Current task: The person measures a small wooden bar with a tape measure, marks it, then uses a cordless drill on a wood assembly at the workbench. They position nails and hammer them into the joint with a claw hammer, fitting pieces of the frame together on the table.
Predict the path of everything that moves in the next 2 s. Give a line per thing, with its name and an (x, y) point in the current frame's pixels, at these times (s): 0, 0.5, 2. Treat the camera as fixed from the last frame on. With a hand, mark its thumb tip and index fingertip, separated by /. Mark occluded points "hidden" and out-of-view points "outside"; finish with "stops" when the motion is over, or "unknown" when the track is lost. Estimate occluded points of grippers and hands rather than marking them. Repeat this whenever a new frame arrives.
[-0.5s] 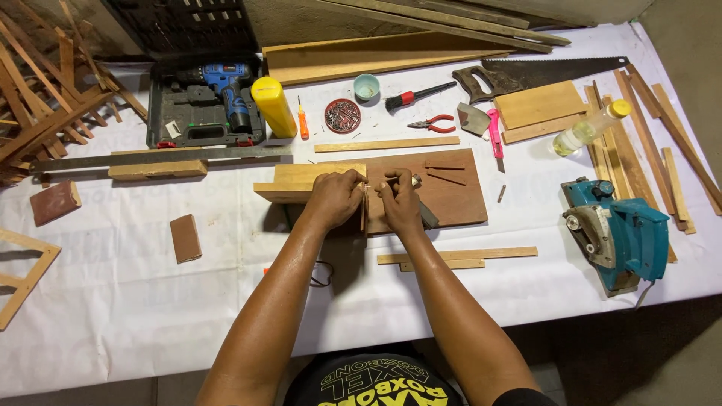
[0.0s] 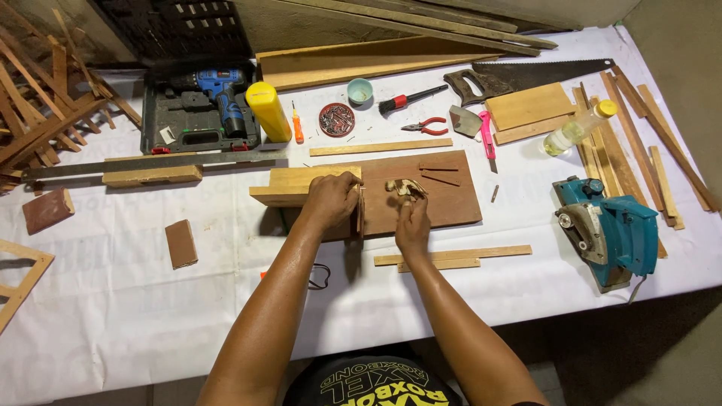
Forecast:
claw hammer: (407, 201) (392, 211) (431, 204)
left hand: (355, 187)/(357, 182) (358, 186)/(357, 180) (429, 203)/(430, 186)
right hand: (403, 201)/(407, 197) (397, 205)/(393, 203) (432, 219)/(431, 196)

